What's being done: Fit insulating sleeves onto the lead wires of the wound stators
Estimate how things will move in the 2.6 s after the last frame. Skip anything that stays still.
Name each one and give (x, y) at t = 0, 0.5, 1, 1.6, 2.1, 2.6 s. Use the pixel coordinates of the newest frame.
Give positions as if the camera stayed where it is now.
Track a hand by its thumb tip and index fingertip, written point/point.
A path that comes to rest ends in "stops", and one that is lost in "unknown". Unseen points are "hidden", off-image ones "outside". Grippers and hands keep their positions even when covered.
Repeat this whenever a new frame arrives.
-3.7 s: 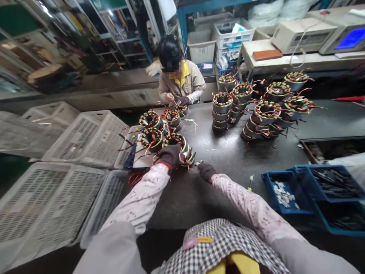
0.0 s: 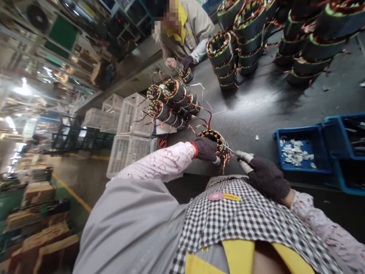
yellow-handled screwdriver: (237, 155) (230, 148) (240, 155) (236, 152) hidden hidden
left hand: (217, 162)/(211, 154) (221, 160)/(213, 154) (219, 158)/(209, 153) (219, 158)/(209, 153) (213, 158)/(204, 152) (211, 160)/(204, 152)
right hand: (240, 163)/(233, 153) (238, 159)/(231, 151) (236, 161)/(231, 151) (236, 161)/(231, 153) stops

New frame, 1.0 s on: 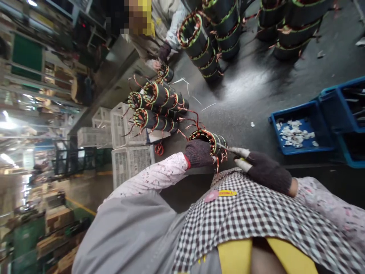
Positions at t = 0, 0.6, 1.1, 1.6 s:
left hand: (216, 157)/(205, 152) (216, 157)/(205, 152) (209, 157)/(200, 152) (208, 159)/(200, 152)

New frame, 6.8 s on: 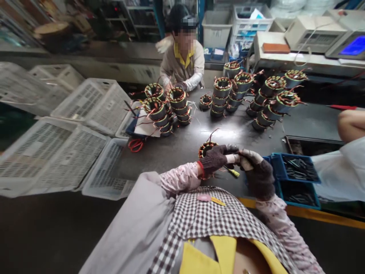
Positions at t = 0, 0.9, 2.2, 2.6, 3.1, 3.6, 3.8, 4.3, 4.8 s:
wound stator with red lead wires: (208, 151) (214, 156) (217, 155) (218, 155) (220, 156) (208, 155) (207, 155) (207, 154) (208, 151)
black insulating sleeve: (237, 155) (226, 164) (226, 163) (226, 162) (227, 164) (227, 164) (227, 164) hidden hidden
black insulating sleeve: (232, 152) (221, 147) (222, 146) (224, 148) (230, 151) (224, 162) (222, 162) (230, 165) hidden
left hand: (246, 162)/(241, 156) (223, 147)/(217, 144) (225, 148)/(218, 145) (226, 150)/(219, 147) (232, 155)/(225, 145) (212, 152)/(206, 144) (210, 153)/(206, 145) (213, 151)/(210, 145) (214, 150)/(212, 144)
right hand: (238, 158)/(239, 154) (230, 166)/(227, 164) (229, 161)/(226, 162) (230, 162)/(227, 163) (239, 155)/(236, 147) (228, 164)/(225, 163) (221, 161)/(218, 162) (237, 164)/(234, 163) (293, 189)/(296, 195)

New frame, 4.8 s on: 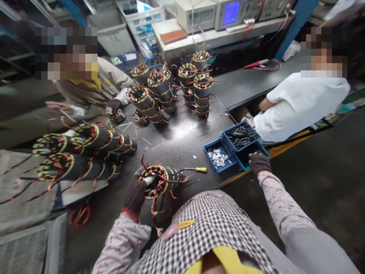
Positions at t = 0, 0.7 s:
right hand: (247, 158)/(251, 162) (191, 174)/(188, 174)

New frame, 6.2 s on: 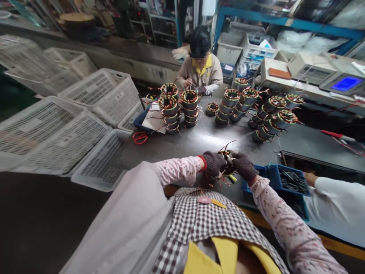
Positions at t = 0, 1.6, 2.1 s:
left hand: (220, 177)/(221, 170) (225, 172)/(229, 169) (219, 172)/(221, 169)

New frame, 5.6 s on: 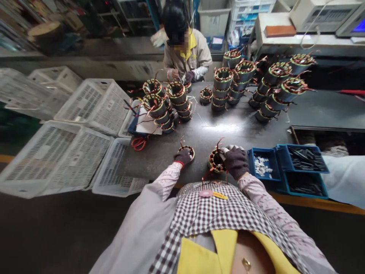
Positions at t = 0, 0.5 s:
left hand: (191, 157)/(190, 151) (219, 155)/(214, 145)
right hand: (221, 155)/(221, 152) (235, 148)/(233, 152)

